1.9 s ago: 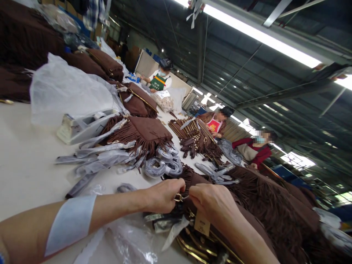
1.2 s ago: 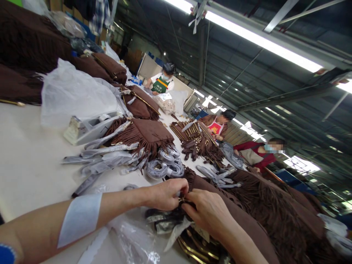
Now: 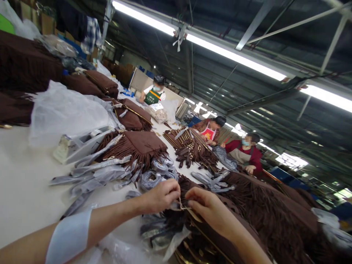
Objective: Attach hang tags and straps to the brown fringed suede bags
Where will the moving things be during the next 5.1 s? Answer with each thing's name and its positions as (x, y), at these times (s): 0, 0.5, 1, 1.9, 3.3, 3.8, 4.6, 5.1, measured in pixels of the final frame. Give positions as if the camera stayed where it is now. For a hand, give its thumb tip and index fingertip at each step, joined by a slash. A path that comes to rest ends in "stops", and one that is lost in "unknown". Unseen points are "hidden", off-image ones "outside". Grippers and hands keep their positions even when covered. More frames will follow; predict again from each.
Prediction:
brown fringed suede bag: (231, 216) (231, 216) (231, 216) (231, 216) (240, 230) hidden hidden hidden
kraft hang tag with string: (194, 215) (180, 215) (183, 212) (178, 207) (147, 180) hidden hidden hidden
left hand: (177, 195)/(177, 198) (184, 197)/(179, 194) (172, 202)/(176, 205) (173, 195)/(174, 190) (143, 178)/(142, 184) unknown
right hand: (191, 204)/(186, 205) (180, 200)/(180, 208) (179, 198)/(184, 206) (185, 206)/(186, 213) (199, 243)/(189, 207) unknown

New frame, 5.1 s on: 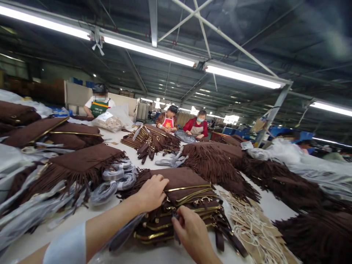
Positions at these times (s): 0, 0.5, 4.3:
brown fringed suede bag: (179, 183) (175, 184) (164, 188)
left hand: (164, 193)/(169, 188) (147, 188)/(154, 190) (100, 261)/(126, 222)
right hand: (176, 218)/(178, 223) (180, 223)/(180, 229) (153, 220)/(153, 224)

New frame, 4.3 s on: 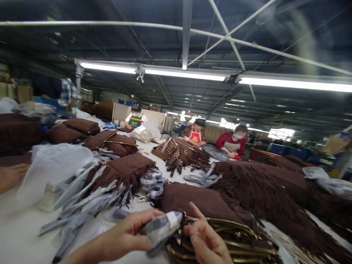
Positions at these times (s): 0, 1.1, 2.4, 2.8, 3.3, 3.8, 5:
brown fringed suede bag: (201, 204) (198, 207) (205, 205) (203, 202) (209, 205) (205, 201) (199, 203)
plastic-wrapped coiled strap: (162, 229) hidden hidden outside stops
left hand: (150, 254)/(167, 227) (199, 237)/(198, 256) (208, 224)/(210, 233) (187, 199)/(185, 206) (186, 183)/(185, 190) (175, 184)/(174, 190) (174, 222)/(175, 212)
right hand: (193, 234)/(191, 239) (213, 248)/(218, 261) unknown

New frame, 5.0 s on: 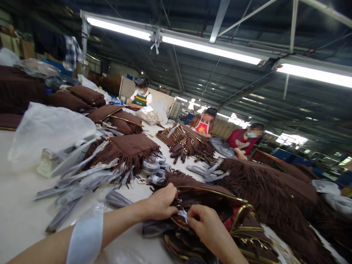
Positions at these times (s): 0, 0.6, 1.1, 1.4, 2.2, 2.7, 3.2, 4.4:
brown fringed suede bag: (206, 199) (211, 202) (208, 201) (218, 205) (213, 199) (214, 204) (215, 205) (221, 210)
plastic-wrapped coiled strap: (194, 261) (194, 261) (194, 261) (194, 261) (187, 244) (188, 253) (187, 257) (212, 229)
left hand: (174, 213)/(177, 202) (175, 212)/(179, 206) (177, 206)/(179, 207) (187, 206)/(189, 208) (197, 211)/(195, 200) (200, 215)/(201, 222) (198, 219)/(200, 227) (205, 201)/(206, 208)
right hand: (193, 219)/(189, 226) (188, 213)/(182, 219) (187, 211)/(182, 215) (201, 206)/(198, 207) (210, 214)/(206, 206) (210, 219)/(204, 219) (204, 223)/(200, 233) (233, 217)/(224, 217)

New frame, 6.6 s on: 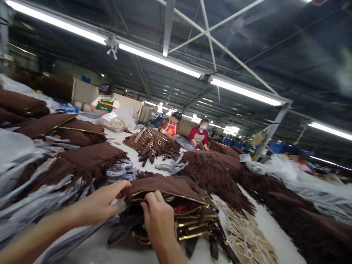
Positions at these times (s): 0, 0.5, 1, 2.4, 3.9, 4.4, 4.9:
brown fringed suede bag: (165, 191) (162, 195) (158, 197) (158, 197) (168, 183) (167, 186) (167, 186)
left hand: (124, 205)/(134, 194) (131, 201)/(145, 200) (184, 223)/(189, 223) (190, 215)/(192, 215) (151, 192)/(156, 188) unknown
right hand: (145, 204)/(143, 205) (207, 223)/(200, 215) (200, 228)/(202, 213) (212, 212)/(214, 209) (237, 210)/(239, 213) (238, 228)/(243, 233) (252, 205)/(246, 211)

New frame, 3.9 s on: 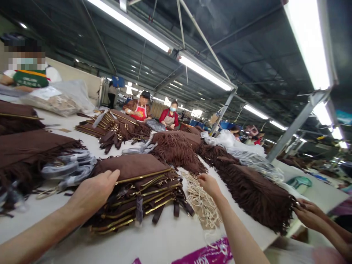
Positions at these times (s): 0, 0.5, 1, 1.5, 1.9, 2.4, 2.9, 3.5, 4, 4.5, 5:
kraft hang tag with string: hidden hidden (202, 175) (189, 177) (166, 201) (128, 240) (118, 230) (106, 217) (108, 221) (115, 226) (115, 224)
right hand: (194, 176)/(195, 178) (194, 189)/(197, 191) (204, 170)/(199, 175) (188, 170)/(186, 178) (157, 215)/(152, 199) (125, 206)/(129, 214) (116, 199)/(118, 199) (109, 186)/(109, 187) (107, 188)/(109, 192) (114, 193)/(118, 198) (109, 191)/(111, 198)

